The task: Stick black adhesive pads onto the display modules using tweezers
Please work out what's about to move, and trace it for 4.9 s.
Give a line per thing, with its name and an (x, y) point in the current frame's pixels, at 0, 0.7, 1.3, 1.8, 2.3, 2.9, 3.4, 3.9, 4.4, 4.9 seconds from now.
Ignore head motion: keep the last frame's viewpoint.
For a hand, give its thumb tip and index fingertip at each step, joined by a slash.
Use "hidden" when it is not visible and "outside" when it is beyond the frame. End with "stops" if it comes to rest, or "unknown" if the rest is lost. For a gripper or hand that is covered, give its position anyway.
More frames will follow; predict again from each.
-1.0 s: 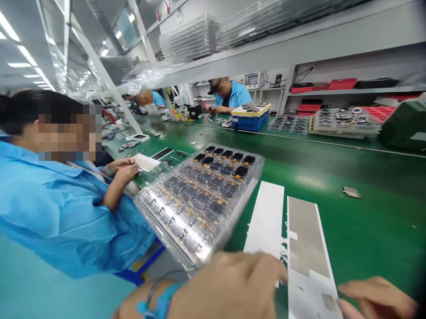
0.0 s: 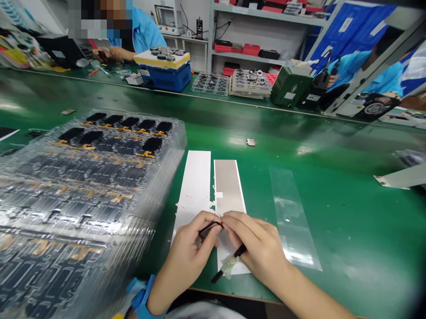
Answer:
black tweezers with taped grip: (230, 262) (224, 204) (247, 221) (244, 226) (241, 236) (240, 236) (289, 230) (302, 229) (281, 229) (280, 229)
small black display module with orange flex cable: (210, 228) (226, 256) (205, 231) (209, 230) (208, 230) (208, 231) (234, 244) (230, 239) (228, 245) (227, 246)
left hand: (218, 225)/(222, 227) (230, 260)/(236, 265) (213, 224)/(210, 231) (208, 224)/(212, 229) (211, 224)/(212, 230) (215, 228)/(213, 229) (234, 246)/(241, 240) (235, 237)/(235, 239) (237, 247)/(235, 240) (236, 245)/(234, 241)
right hand: (233, 226)/(220, 222) (215, 209)/(218, 217) (218, 225)/(220, 237) (215, 226)/(216, 235) (216, 228)/(222, 238) (219, 226)/(222, 236) (272, 228)/(269, 230) (282, 224)/(284, 228) (266, 228)/(268, 229) (264, 227)/(266, 229)

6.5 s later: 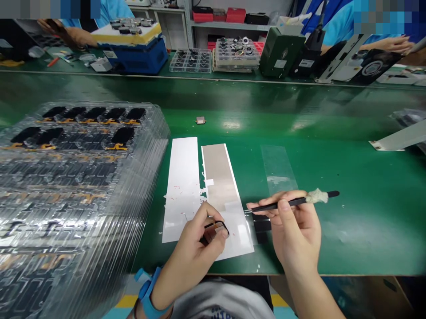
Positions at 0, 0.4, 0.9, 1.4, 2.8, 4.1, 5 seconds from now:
black tweezers with taped grip: (293, 202) (289, 202) (295, 202) (293, 203) (317, 233) (338, 259) (312, 252)
small black display module with orange flex cable: (216, 230) (214, 233) (215, 223) (211, 228) (259, 244) (239, 231) (238, 220)
black adhesive pad: hidden hidden hidden hidden (264, 238) (252, 239) hidden
left hand: (224, 227)/(219, 228) (221, 223)/(218, 230) (221, 219)/(217, 219) (220, 221)/(212, 221) (260, 248)/(262, 250) (248, 230)/(258, 233) (240, 225)/(247, 193)
right hand: (280, 199)/(281, 201) (276, 200)/(277, 201) (281, 197)/(284, 199) (274, 199)/(280, 199) (292, 229)/(295, 229) (297, 244)/(314, 254) (274, 232)/(290, 239)

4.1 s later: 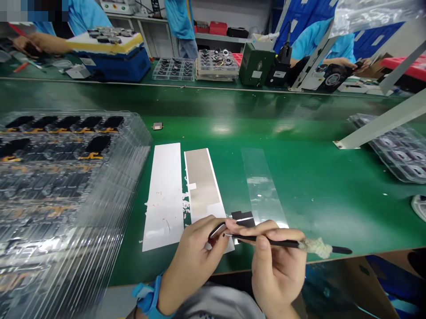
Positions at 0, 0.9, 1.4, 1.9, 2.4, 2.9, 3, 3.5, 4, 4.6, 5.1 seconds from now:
black tweezers with taped grip: (292, 244) (274, 241) (274, 239) (272, 234) (271, 234) (272, 238) (272, 238) (273, 236) (271, 237) (282, 234) (222, 214)
small black display module with orange flex cable: (218, 231) (212, 220) (212, 219) (212, 217) (211, 217) (211, 216) (211, 216) (212, 217) (211, 217) (207, 223) (184, 231)
left hand: (226, 229)/(236, 231) (218, 224)/(224, 193) (217, 224)/(223, 194) (217, 223)/(222, 193) (216, 221)/(222, 193) (219, 225)/(222, 193) (219, 226)/(221, 193) (218, 222)/(223, 194) (216, 222)/(222, 192) (217, 221)/(229, 204) (194, 223)/(208, 191)
right hand: (263, 235)/(273, 241) (246, 228)/(257, 232) (247, 227)/(257, 230) (248, 223)/(255, 226) (246, 225)/(254, 228) (246, 227)/(255, 230) (245, 227)/(254, 231) (248, 225)/(255, 230) (242, 225)/(250, 230) (262, 224)/(267, 226) (199, 226)/(211, 234)

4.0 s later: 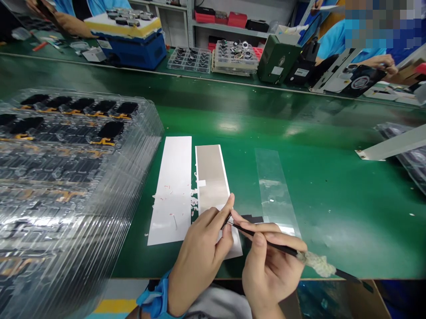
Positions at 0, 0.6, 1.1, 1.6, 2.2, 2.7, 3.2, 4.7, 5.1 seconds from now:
black tweezers with taped grip: (293, 252) (308, 251) (238, 219) (248, 116) (264, 173) (256, 213) (228, 240) (231, 196) (229, 196)
small black display module with orange flex cable: (226, 221) (223, 227) (201, 237) (241, 125) (231, 117) stops
small black display module with orange flex cable: (28, 125) (28, 125) (28, 125) (19, 125) (6, 124) (141, 263) (201, 214) (194, 216) (195, 218)
left hand: (226, 224)/(235, 194) (228, 224)/(242, 207) (209, 225)/(223, 192) outside/(19, 122) (31, 107)/(11, 111) (113, 278)/(125, 272) (212, 209)/(215, 214) (202, 211)/(202, 216) (202, 213)/(201, 216)
right hand: (258, 233)/(268, 241) (282, 235)/(290, 239) (212, 229)/(224, 239) (242, 113)/(247, 110) (251, 167)/(254, 175) (229, 207)/(228, 205) (221, 210)/(217, 210) (204, 212)/(209, 219) (202, 212)/(206, 220)

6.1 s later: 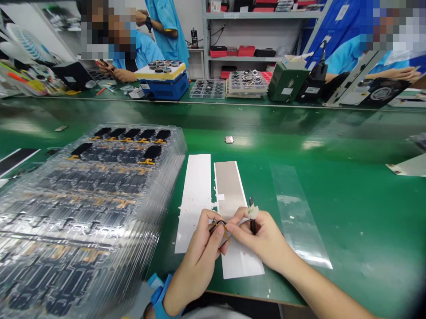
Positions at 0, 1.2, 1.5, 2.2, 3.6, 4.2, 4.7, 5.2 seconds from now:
black tweezers with taped grip: (252, 215) (256, 203) (279, 199) (261, 206) (295, 242) (293, 243) (283, 234) (318, 242)
small black display module with orange flex cable: (218, 230) (219, 231) (220, 232) (224, 221) (231, 232) (230, 232) (227, 231) (255, 248)
left hand: (221, 221)/(223, 230) (224, 225)/(222, 226) (226, 227)/(224, 234) (225, 224)/(229, 225) (226, 222)/(232, 228) (227, 222)/(231, 229) (229, 223)/(226, 231) (256, 247)/(259, 251)
right hand: (223, 225)/(232, 235) (237, 210)/(236, 221) (268, 189)/(255, 209) (241, 210)/(248, 213) (263, 232)/(268, 235) (261, 232)/(267, 235) (260, 230)/(264, 232) (295, 240)/(298, 242)

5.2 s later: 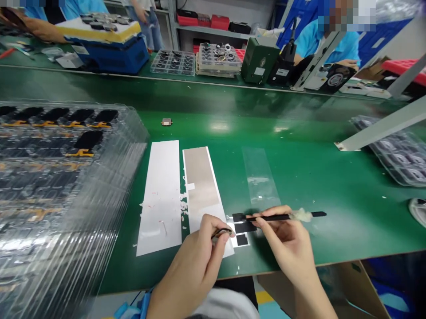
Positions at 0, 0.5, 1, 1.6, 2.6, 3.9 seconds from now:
black tweezers with taped grip: (280, 217) (286, 236) (289, 236) (306, 235) (289, 237) (276, 238)
small black display module with orange flex cable: (223, 233) (237, 241) (237, 242) (236, 237) (220, 220) (218, 216)
black adhesive pad: (242, 239) (247, 239) (247, 239) (253, 231) hidden hidden
left hand: (224, 232)/(228, 235) (240, 241)/(242, 246) (240, 242)/(241, 246) (239, 238)/(242, 237) (223, 222)/(229, 194) (219, 220)/(226, 192)
right hand: (260, 218)/(263, 220) (263, 238)/(264, 239) (263, 238)/(263, 238) (281, 233)/(285, 234) (253, 227)/(260, 229) (244, 226)/(250, 230)

